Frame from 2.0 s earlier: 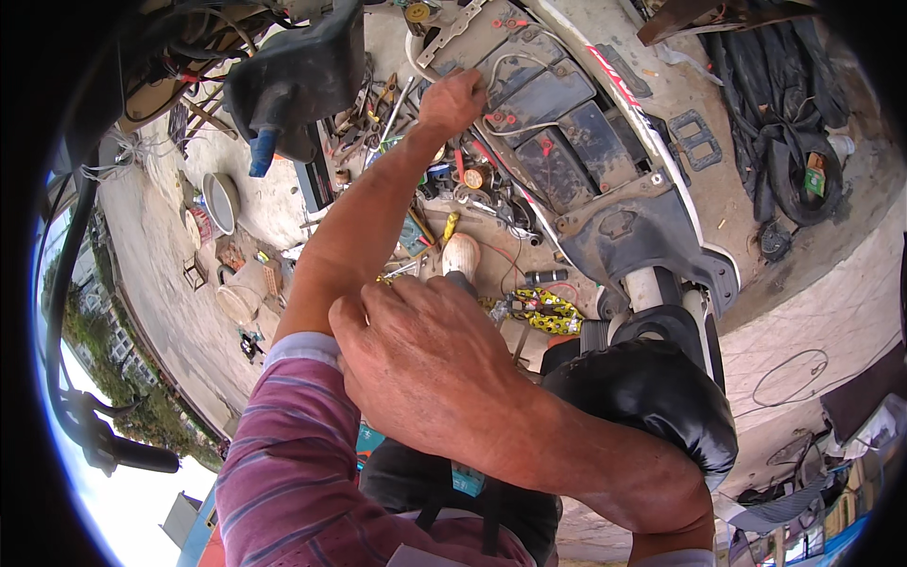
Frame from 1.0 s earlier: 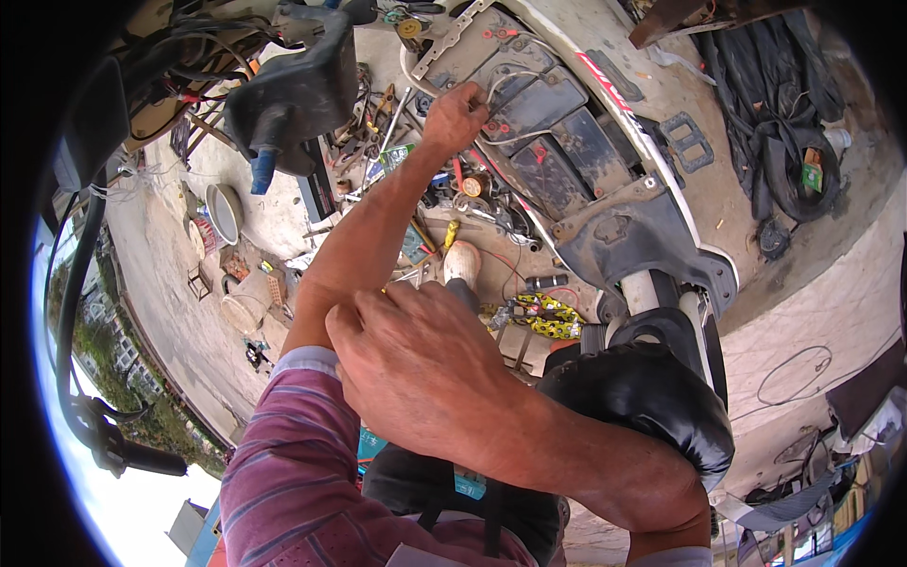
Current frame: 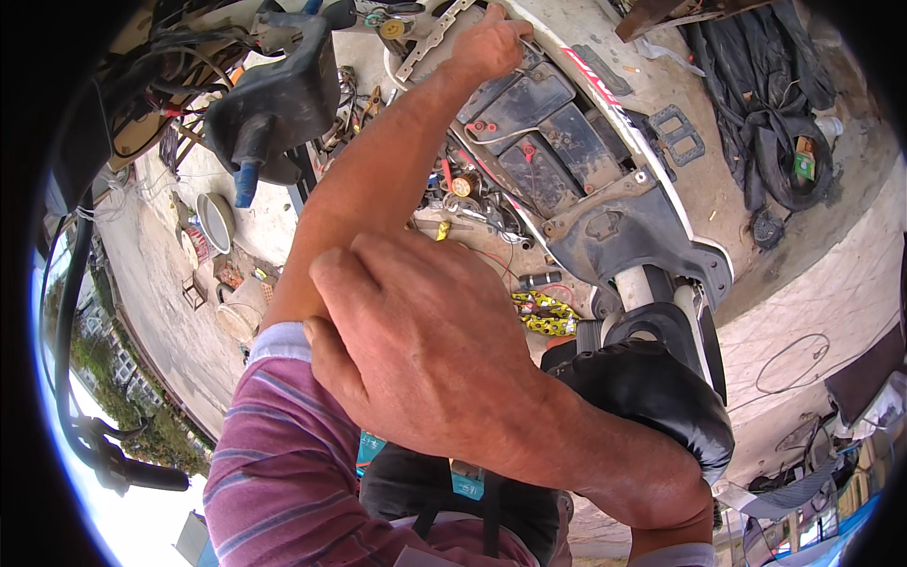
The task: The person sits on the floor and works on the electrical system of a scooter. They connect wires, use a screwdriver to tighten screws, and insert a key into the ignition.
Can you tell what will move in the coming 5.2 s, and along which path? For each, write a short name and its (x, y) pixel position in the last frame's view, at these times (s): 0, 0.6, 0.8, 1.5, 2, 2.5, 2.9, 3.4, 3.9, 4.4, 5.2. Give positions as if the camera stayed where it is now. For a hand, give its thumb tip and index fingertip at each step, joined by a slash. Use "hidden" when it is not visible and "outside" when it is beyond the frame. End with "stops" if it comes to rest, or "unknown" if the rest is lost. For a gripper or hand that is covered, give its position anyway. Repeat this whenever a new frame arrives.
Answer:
white battery jumper wire: (503, 137) (503, 137) (503, 137) (524, 139) (511, 166) (494, 180) (507, 148) (497, 145) (485, 197) (487, 198) (495, 191)
left hand: (517, 41)/(522, 30) (516, 64)/(516, 51) (519, 135)/(519, 120) (527, 146)/(527, 134) (513, 176)/(516, 166) (506, 184)/(512, 172) (519, 151)/(523, 143) (510, 150)/(505, 147) (508, 193)/(508, 179) (508, 195)/(512, 180) (527, 188)/(522, 179)
right hand: (328, 329)/(344, 276) (331, 344)/(344, 294) (333, 348)/(342, 304) (337, 350)/(349, 315) (351, 353)/(351, 313) (371, 369)/(366, 329) (360, 367)/(358, 326) (358, 373)/(353, 329) unknown

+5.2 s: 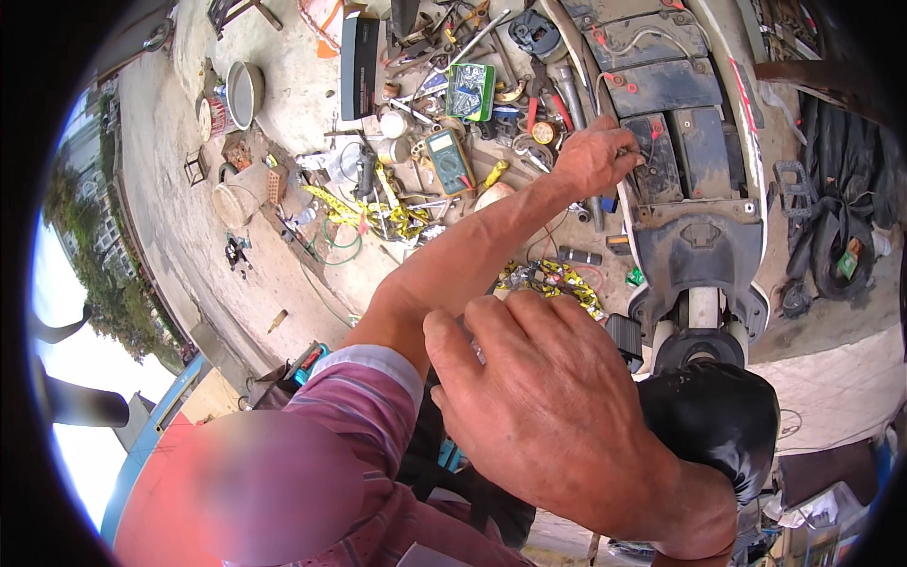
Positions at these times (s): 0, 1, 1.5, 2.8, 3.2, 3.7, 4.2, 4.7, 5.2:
white battery jumper wire: (624, 152) (641, 133) (634, 136) (635, 132) (625, 126) (621, 118) stops
left hand: (636, 163)/(632, 152) (656, 141)/(651, 133) (650, 145)/(650, 133) (666, 163)/(667, 155) (655, 167)/(656, 159) (811, 80)/(796, 82) unknown
right hand: (468, 377)/(459, 326) (469, 343)/(483, 261) (511, 318)/(548, 199) (694, 219)/(718, 124) (704, 209)/(719, 132) (858, 187)/(844, 102) unknown

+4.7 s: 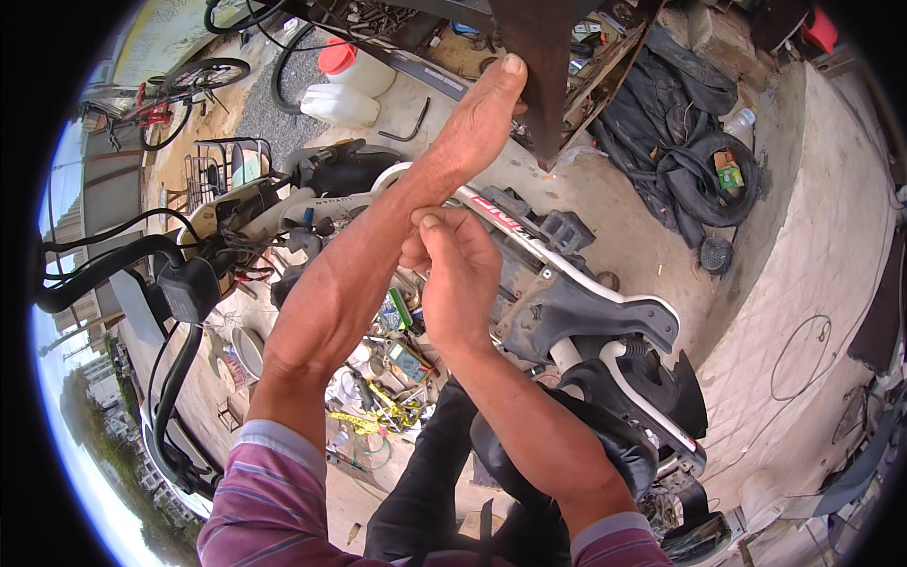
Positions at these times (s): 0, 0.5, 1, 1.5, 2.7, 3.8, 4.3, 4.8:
left hand: (510, 56)/(531, 67) (567, 83)/(572, 116) (525, 125)/(517, 112) (332, 76)/(332, 71) (342, 64)/(343, 56) (392, 69)/(397, 61) (379, 73)/(384, 63) (388, 62)/(394, 53)
right hand: (427, 219)/(414, 219) (429, 241)/(415, 225) (442, 240)/(434, 224) (428, 251)/(423, 236) (425, 269)/(423, 256) (420, 272)/(418, 259) stops

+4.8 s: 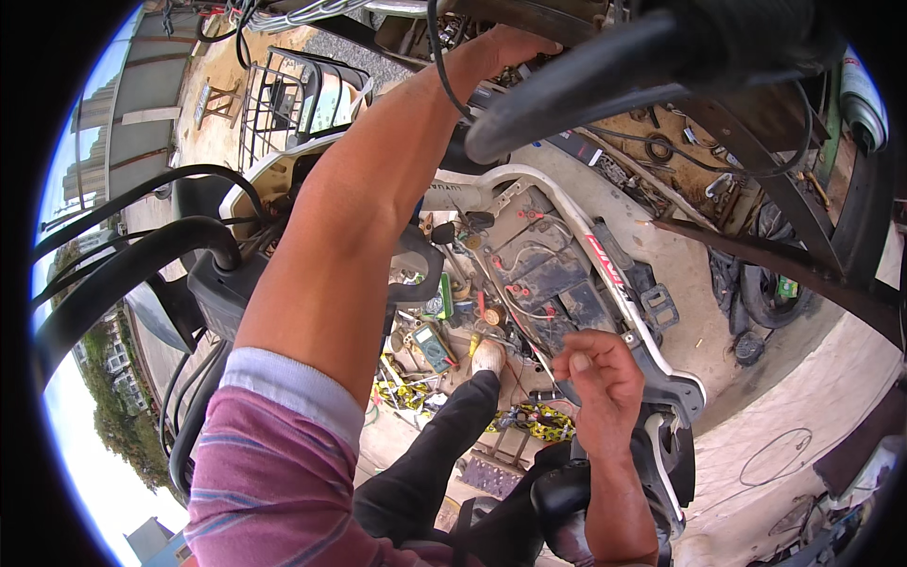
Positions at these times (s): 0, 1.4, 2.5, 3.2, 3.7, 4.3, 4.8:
small metal screw: hidden hidden (489, 191) (504, 288) (495, 340) (531, 345) (493, 358)
left hand: (559, 49)/(565, 39) (546, 58)/(542, 45) (473, 194)/(483, 172) (489, 292)/(501, 276) (481, 347)/(492, 334) (526, 348)/(530, 346) (490, 367)/(495, 350)
right hand: (572, 357)/(570, 338) (572, 358)/(568, 339) (578, 335)/(568, 321) (575, 340)/(559, 321) (618, 328)/(603, 307) (550, 329)/(539, 323) (572, 412)/(586, 385)

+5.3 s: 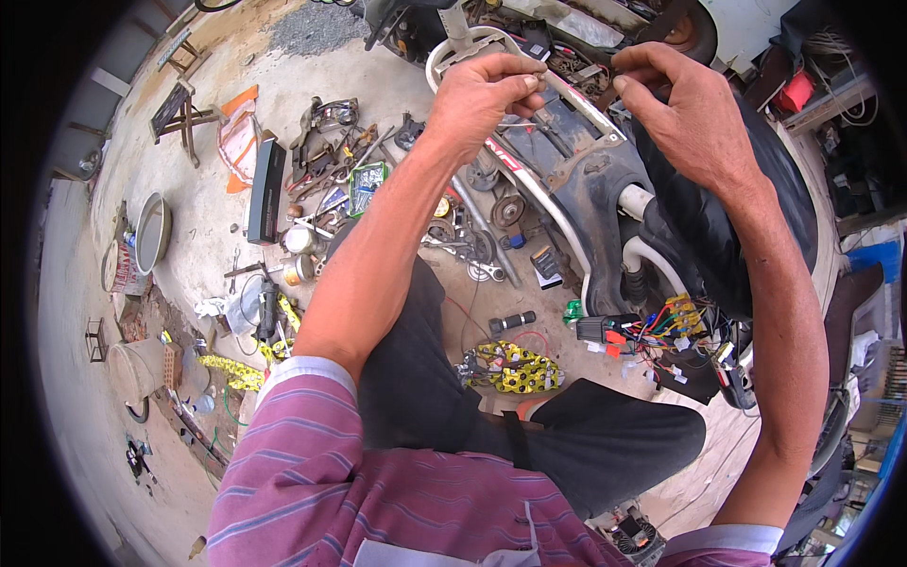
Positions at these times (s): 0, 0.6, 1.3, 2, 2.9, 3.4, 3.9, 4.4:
white battery jumper wire: (516, 125) hidden hidden (541, 122) (542, 117) stops
small metal screw: (543, 77) (532, 84) (546, 107) (554, 120) stops
left hand: (537, 77)/(541, 70) (527, 93)/(524, 83) (534, 121)/(530, 114) (542, 125)/(538, 121) (541, 120)/(539, 118) (542, 120)/(539, 118) stops
right hand: (626, 87)/(625, 68) (533, 84)/(534, 87) (564, 116)/(565, 114) (558, 126)/(559, 120) (554, 123)/(557, 119) stops

